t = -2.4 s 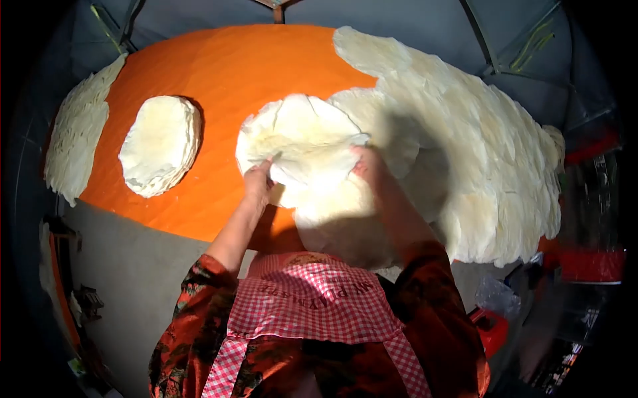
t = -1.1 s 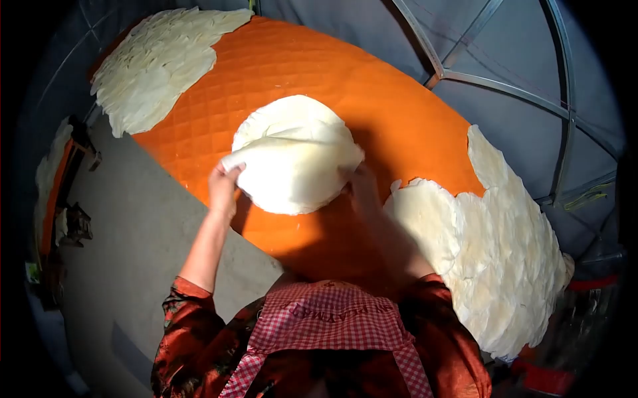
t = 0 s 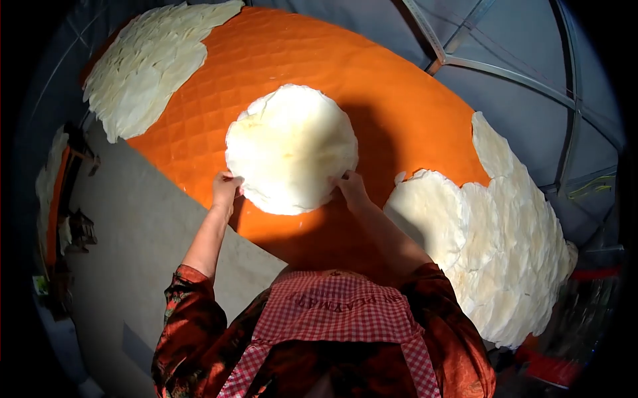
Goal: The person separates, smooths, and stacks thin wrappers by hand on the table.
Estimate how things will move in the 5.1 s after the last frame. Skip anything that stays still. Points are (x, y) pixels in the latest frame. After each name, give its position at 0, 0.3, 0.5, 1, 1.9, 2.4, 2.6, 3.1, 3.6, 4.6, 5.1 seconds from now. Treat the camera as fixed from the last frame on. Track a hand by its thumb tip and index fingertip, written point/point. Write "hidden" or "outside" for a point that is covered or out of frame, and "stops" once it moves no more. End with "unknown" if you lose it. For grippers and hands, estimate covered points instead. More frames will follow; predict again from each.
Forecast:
bunch of thin white wrappers: (424, 212) (424, 212) (424, 212) (424, 212) (424, 212) (424, 212) (424, 212) (419, 254) (403, 255) (404, 262) (431, 280)
thin round white wrapper: hidden hidden hidden hidden hidden hidden hidden hidden hidden (407, 272) (366, 233)
left hand: (237, 175)/(233, 176) (262, 172)/(261, 164) (281, 191)/(280, 181) (268, 139)/(265, 115) (250, 101)/(249, 95) (381, 223)/(382, 222) (387, 222)/(390, 223) (392, 244)/(395, 245) (370, 233)/(375, 230) (434, 240)/(435, 235) (338, 203)/(338, 204)
right hand: (331, 176)/(333, 177) (344, 156)/(350, 148) (304, 176)/(308, 156) (296, 197)/(302, 170) (342, 203)/(348, 183) (395, 240)/(403, 234) (396, 242)/(398, 243) (411, 288)/(411, 286) (419, 245)/(420, 243) (432, 252)/(441, 243) (473, 282)/(470, 280)

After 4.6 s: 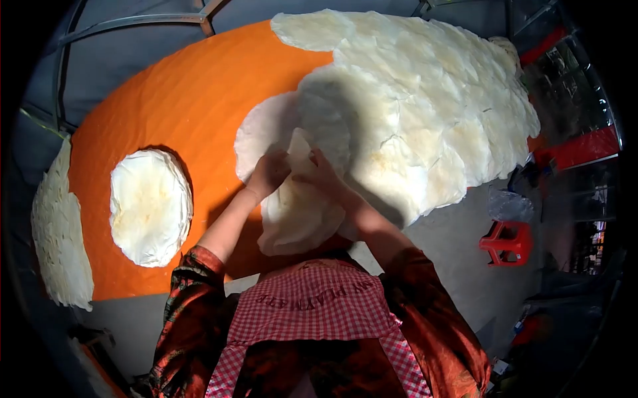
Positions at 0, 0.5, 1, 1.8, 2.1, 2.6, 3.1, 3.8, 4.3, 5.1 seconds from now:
bunch of thin white wrappers: (301, 199) (366, 181) (362, 178) (245, 189) (261, 223) (247, 220) (250, 214) (272, 120) (232, 62) (213, 135)
thin round white wrapper: (294, 211) (249, 208) (254, 205) (207, 199) (207, 199) (207, 199) (207, 199) hidden hidden hidden
left hand: (283, 164)/(284, 158) (199, 211)/(203, 211) (239, 200)/(223, 185) (210, 241)/(241, 225) (246, 255)/(257, 249) (200, 249)/(198, 243) (265, 257)/(265, 254) (266, 252)/(272, 252) (179, 180)/(155, 169) (165, 182)/(135, 176)
right hand: (298, 174)/(304, 156) (397, 151)/(396, 151) (369, 130)/(364, 114) (256, 191)/(235, 195) (304, 194)/(292, 189) (270, 187)/(259, 164) (278, 178)/(285, 175) (207, 80)/(210, 78) (194, 17)/(207, 13) (151, 102)/(161, 89)

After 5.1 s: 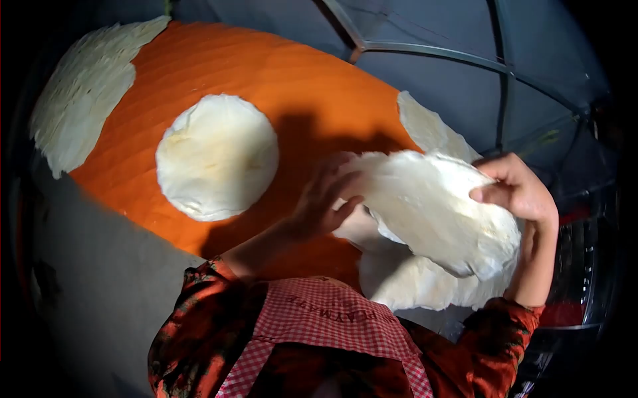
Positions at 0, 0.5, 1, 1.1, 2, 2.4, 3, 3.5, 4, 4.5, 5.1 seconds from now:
bunch of thin white wrappers: (434, 211) (395, 205) (359, 174) (348, 160) (303, 123) (217, 122) (220, 159) stops
left hand: (360, 197)/(357, 175) (305, 197)/(300, 174) (269, 187)/(261, 171) (258, 181)/(252, 161) (222, 108)/(228, 95) (147, 153)/(155, 139) (189, 211)/(187, 209) (163, 139)/(158, 129) (196, 133)/(200, 123) (214, 146)/(217, 119) (173, 134)/(170, 126)
right hand: (474, 195)/(477, 193) (416, 180)/(416, 178) (346, 144)/(344, 142) (328, 118)/(323, 117) (330, 65)/(329, 68) (276, 139)/(266, 132) (262, 182)/(251, 175) (202, 206)/(199, 183) (217, 99)/(211, 93) (262, 58)/(260, 62) (164, 111)/(158, 107)

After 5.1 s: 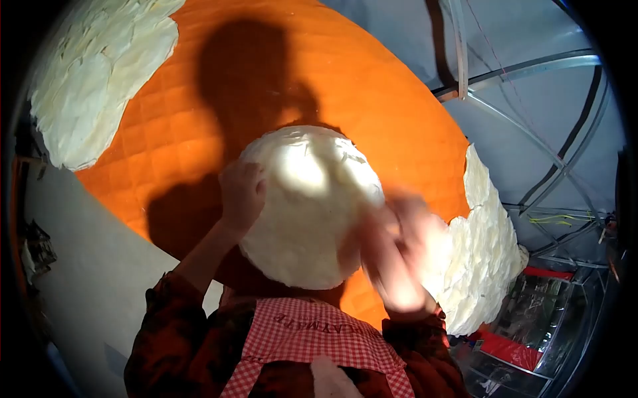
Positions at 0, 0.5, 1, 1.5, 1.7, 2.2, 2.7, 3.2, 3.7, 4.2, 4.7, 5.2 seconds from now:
thin translucent white wrapper: (421, 251) (421, 251) (421, 251) (421, 251) (421, 251) (421, 251) (421, 251) (450, 280) (402, 270) (354, 219) (306, 215) (338, 153)
left hand: (262, 182)/(260, 171) (262, 194)/(261, 189) (263, 178)/(262, 173) (253, 169)/(250, 168) (280, 203)/(280, 186) (270, 196)/(277, 167) (344, 285)/(344, 279) (400, 308)/(399, 302) (400, 290)/(402, 285) (340, 238)/(340, 209) (269, 248)/(263, 240) (206, 169)/(214, 155)
right hand: (333, 233)/(327, 228) (307, 192)/(298, 187) (301, 189)/(294, 177) (271, 170)/(273, 155) (285, 174)/(286, 161) (347, 160)/(358, 142) (415, 296)/(423, 287) (485, 297)/(484, 294) (433, 279)/(431, 275) (435, 269)/(432, 263) (376, 237)/(371, 241) (485, 187)/(471, 186)

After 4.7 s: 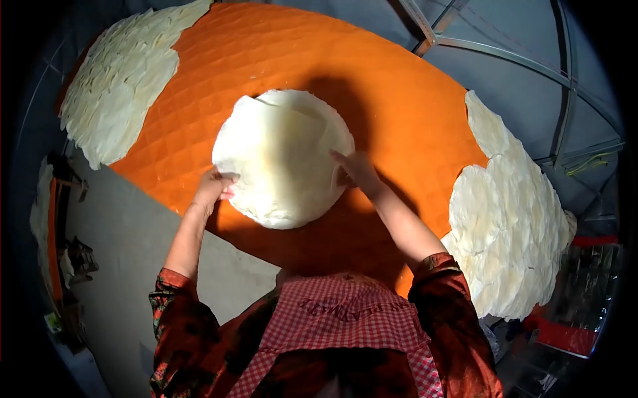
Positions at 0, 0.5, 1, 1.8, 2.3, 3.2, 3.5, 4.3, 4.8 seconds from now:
thin translucent white wrapper: (279, 159) (260, 79) (282, 155) stops
small pile of white wrappers: (486, 124) (486, 124) (486, 124) (486, 124) (486, 124) (490, 126) (513, 179) (475, 213) (457, 273)
left hand: (236, 177)/(233, 173) (157, 83)/(165, 80) (221, 179)/(223, 181) (306, 230)/(304, 197) (348, 220)/(353, 210) (418, 188)/(422, 172) (416, 187)/(422, 172) (417, 261)/(417, 259) (423, 311)/(419, 308)
right hand: (335, 158)/(337, 168) (364, 37)/(351, 44) (339, 159)/(343, 167) (316, 146)/(323, 121) (361, 172)/(368, 159) (486, 140)/(486, 136) (529, 150)/(528, 146) (502, 221)/(499, 221) (477, 293)/(482, 292)

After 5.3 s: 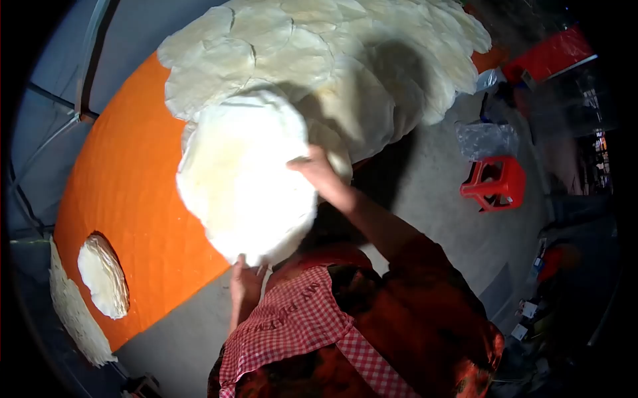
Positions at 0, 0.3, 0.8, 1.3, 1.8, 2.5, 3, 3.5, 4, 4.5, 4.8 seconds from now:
small pile of white wrappers: (247, 179) (282, 162) (326, 159) (190, 117) (198, 153) (202, 145) (166, 55) (195, 141) (206, 149) (202, 138) (167, 126)
left hand: (238, 257)/(248, 252) (263, 235)/(274, 230) (275, 219)/(292, 210) (122, 180)/(150, 153) (178, 214)/(180, 213) (222, 194)/(217, 182) (227, 196)/(222, 182) (229, 192)/(234, 190) (230, 191)/(234, 187) (221, 202)/(218, 201) (203, 207)/(195, 212)
right hand: (286, 164)/(286, 151) (331, 158)/(340, 144) (365, 130)/(367, 105) (246, 187)/(247, 190) (222, 190)/(217, 184) (230, 173)/(221, 172) (145, 14)/(149, 12) (227, 140)/(217, 145) (253, 156)/(242, 152) (189, 93)/(194, 91) (200, 139)/(193, 142)

